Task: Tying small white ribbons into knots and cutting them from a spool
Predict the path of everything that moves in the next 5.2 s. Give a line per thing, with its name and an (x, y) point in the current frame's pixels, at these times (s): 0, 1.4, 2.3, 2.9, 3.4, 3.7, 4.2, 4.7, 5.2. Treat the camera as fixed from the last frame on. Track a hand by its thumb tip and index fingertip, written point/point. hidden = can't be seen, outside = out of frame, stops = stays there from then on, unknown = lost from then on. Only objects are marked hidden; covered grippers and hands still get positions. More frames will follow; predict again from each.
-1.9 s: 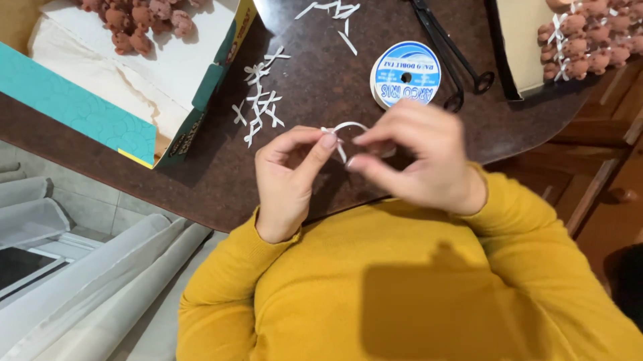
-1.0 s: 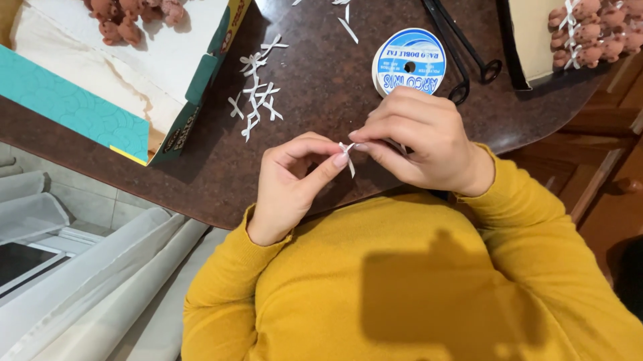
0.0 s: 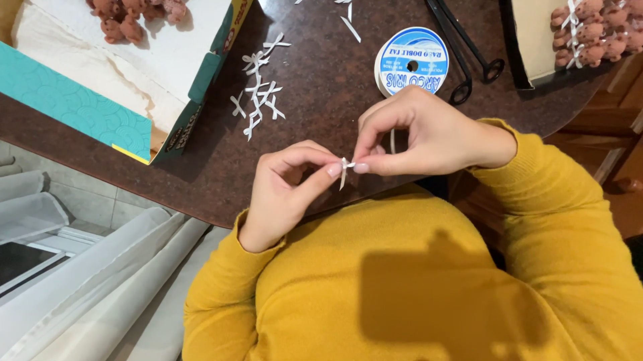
small white ribbon bow: (346, 165) (338, 156) (344, 161) (332, 154) (336, 155) (340, 160) (349, 171) (331, 140) (319, 147)
thin white ribbon strand: (393, 140) (377, 154) hidden hidden (375, 134) (377, 130) (379, 134) (352, 106) (347, 133)
left hand: (340, 167)/(342, 169) (337, 158)/(336, 158) (336, 162)/(339, 161) (333, 158)/(332, 157) (337, 158)/(337, 155) (339, 168)/(339, 154) (351, 176)/(348, 169) (329, 139)/(325, 141) (321, 150)/(316, 145)
right hand: (356, 171)/(361, 168) (342, 150)/(348, 153) (351, 162)/(349, 157) (340, 151)/(339, 154) (341, 148)/(349, 155) (339, 150)/(349, 158) (346, 169)/(359, 166) (349, 160)/(360, 139) (363, 140)/(352, 128)

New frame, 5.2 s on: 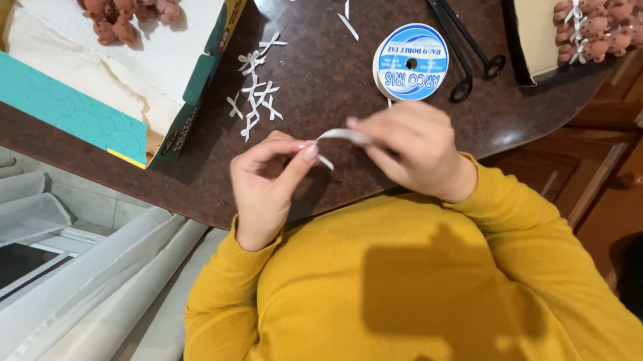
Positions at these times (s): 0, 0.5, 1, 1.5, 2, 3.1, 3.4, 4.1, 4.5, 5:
white ribbon spool with blue label: (411, 63) (401, 69) (413, 57) (417, 48) stops
black long-handled scissors: (455, 35) (455, 35) (455, 35) (455, 35) (455, 35) (455, 35) (455, 35) (455, 35) (468, 48) (505, 100)
small white ribbon bow: (315, 147) (319, 211) (176, 179) (334, 149) (337, 153) (324, 162) (339, 157) (344, 160) (338, 159) (327, 159)
thin white ribbon strand: (344, 133) (356, 149) (281, 127) (376, 141) (373, 137) (374, 149) (371, 128) (391, 152) (378, 118) (377, 121)
left hand: (317, 150)/(312, 146) (320, 206)/(315, 210) (172, 182)/(178, 178) (332, 152)/(331, 147) (338, 157)/(336, 153) (325, 158)/(321, 163) (340, 166)/(339, 156) (343, 161)/(343, 155) (335, 164)/(340, 152) (325, 162)/(326, 142)
right hand: (360, 140)/(349, 128) (398, 65)/(402, 69) (406, 95)/(383, 88) (343, 154)/(331, 136) (339, 143)/(342, 142) (470, 100)/(471, 87) (345, 140)/(350, 142) (340, 136)/(348, 140) (475, 85)/(493, 47) (530, 163)/(535, 130)

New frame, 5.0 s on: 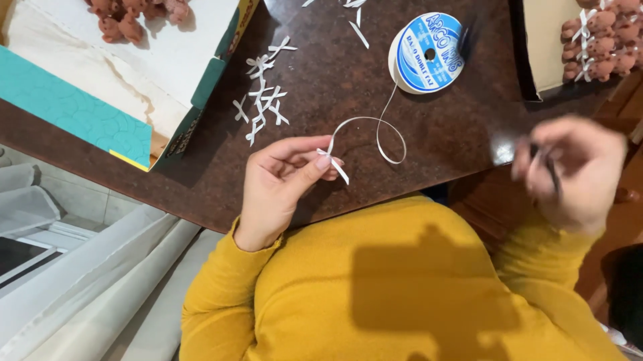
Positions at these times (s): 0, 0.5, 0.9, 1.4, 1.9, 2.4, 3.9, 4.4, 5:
black long-handled scissors: (507, 108) (397, 190) (399, 184) (401, 189) (398, 187) (396, 186) (395, 190) (394, 191) (401, 182)
small white ribbon bow: (330, 157) (324, 174) (329, 166) (326, 170) (331, 171) (329, 171) (329, 180) (329, 179) (320, 169)
thin white ribbon strand: (381, 122) (378, 144) (376, 142) (374, 143) (374, 152) (373, 143) (374, 145) (374, 148) (391, 168)
left hand: (327, 161)/(329, 141) (322, 179)/(332, 143) (330, 172)/(323, 145) (327, 175)/(323, 151) (330, 177)/(331, 152) (331, 175)/(326, 152) (330, 182)/(329, 156) (329, 183)/(329, 159) (324, 174)/(316, 148)
right hand: (528, 171)/(534, 139) (460, 228)/(425, 196) (454, 221)/(429, 194) (461, 223)/(433, 193) (458, 225)/(430, 191) (452, 222)/(430, 191) (454, 223)/(432, 191) (445, 219)/(433, 196) (450, 213)/(437, 191)

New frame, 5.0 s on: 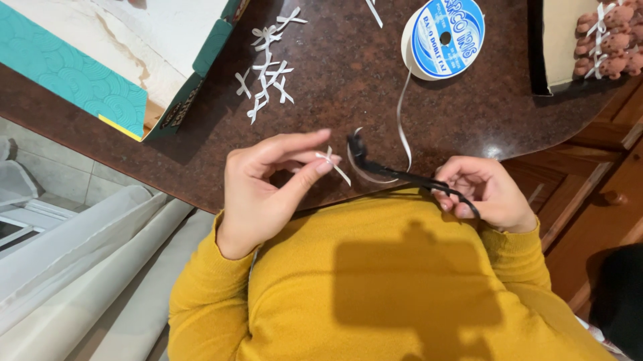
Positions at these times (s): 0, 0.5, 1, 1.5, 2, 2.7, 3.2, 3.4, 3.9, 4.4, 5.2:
black long-handled scissors: (407, 178) (406, 187) (397, 175) (397, 174) (396, 176) (394, 178) (443, 109) (441, 107) (428, 115) (543, 45) outside
small white ribbon bow: (330, 158) (321, 134) (328, 136) (329, 139) (327, 142) (328, 147) (316, 131) (295, 115) (246, 98) (249, 90) (249, 90)
short white ribbon scrap: hidden hidden hidden hidden hidden (342, 99) (342, 99) (342, 99) (342, 99) (342, 99) (354, 66)
left hand: (333, 164)/(327, 136) (317, 136)/(319, 125) (326, 137)/(326, 133) (327, 142)/(330, 136) (326, 145)/(327, 138) (326, 147)/(326, 142) (314, 140)/(308, 106) (281, 122)/(288, 114) (242, 104)/(236, 104) (246, 136)/(240, 137) (342, 151)/(337, 159)
right hand: (454, 212)/(440, 190) (465, 227)/(441, 184) (456, 214)/(437, 174) (455, 211)/(438, 178) (450, 209)/(439, 181) (439, 203)/(441, 189) (468, 161)/(473, 138) (467, 157)/(470, 136) (457, 164)/(466, 134) (527, 103)/(542, 104) (383, 98)/(349, 68)

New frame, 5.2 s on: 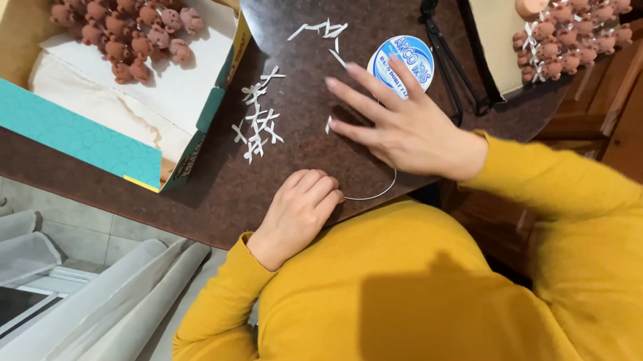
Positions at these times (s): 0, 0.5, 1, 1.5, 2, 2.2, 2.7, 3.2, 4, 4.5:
white ribbon spool with blue label: (401, 68) (401, 68) (401, 68) (402, 60) (413, 96) (415, 62) stops
thin white ribbon strand: (390, 186) (392, 175) (380, 157) (292, 117) (312, 219) (300, 235) (367, 202) (411, 172) (420, 156) (421, 163)
left hand: (337, 191)/(335, 198) (334, 190)/(335, 195) (335, 195)/(339, 179) (210, 177)/(170, 179) (196, 314)/(135, 320) (197, 343)/outside (345, 163)/(321, 126) (351, 121)/(350, 109) (351, 102)/(351, 90) (362, 124)/(362, 101)
right hand: (365, 139)/(330, 121) (362, 54)/outside (381, 175)/(352, 134) (410, 103)/(406, 63) (383, 135)/(379, 63) (411, 116)/(415, 31) (446, 64)/(432, 41) (360, 108)/(362, 106) (363, 96)/(354, 89) (354, 121)/(362, 97)

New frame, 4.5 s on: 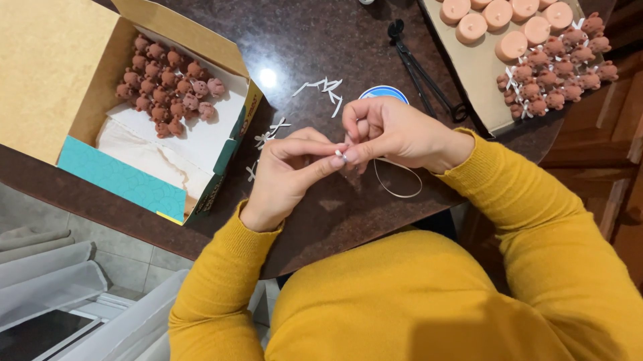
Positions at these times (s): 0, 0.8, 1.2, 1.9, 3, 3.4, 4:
thin white ribbon strand: (404, 196) (370, 190) (361, 196) (364, 192) (365, 196) stops
left hand: (347, 162)/(345, 144) (330, 157)/(329, 151) (336, 151)/(334, 145) (331, 145)/(333, 144) (337, 167)/(338, 170) (336, 174)/(338, 171) (330, 169)/(329, 171)
right hand: (344, 160)/(352, 140) (355, 148)/(339, 132) (342, 144)/(334, 135) (334, 149)/(340, 146) (350, 159)/(338, 164) (345, 164)/(336, 165) (345, 164)/(339, 163)

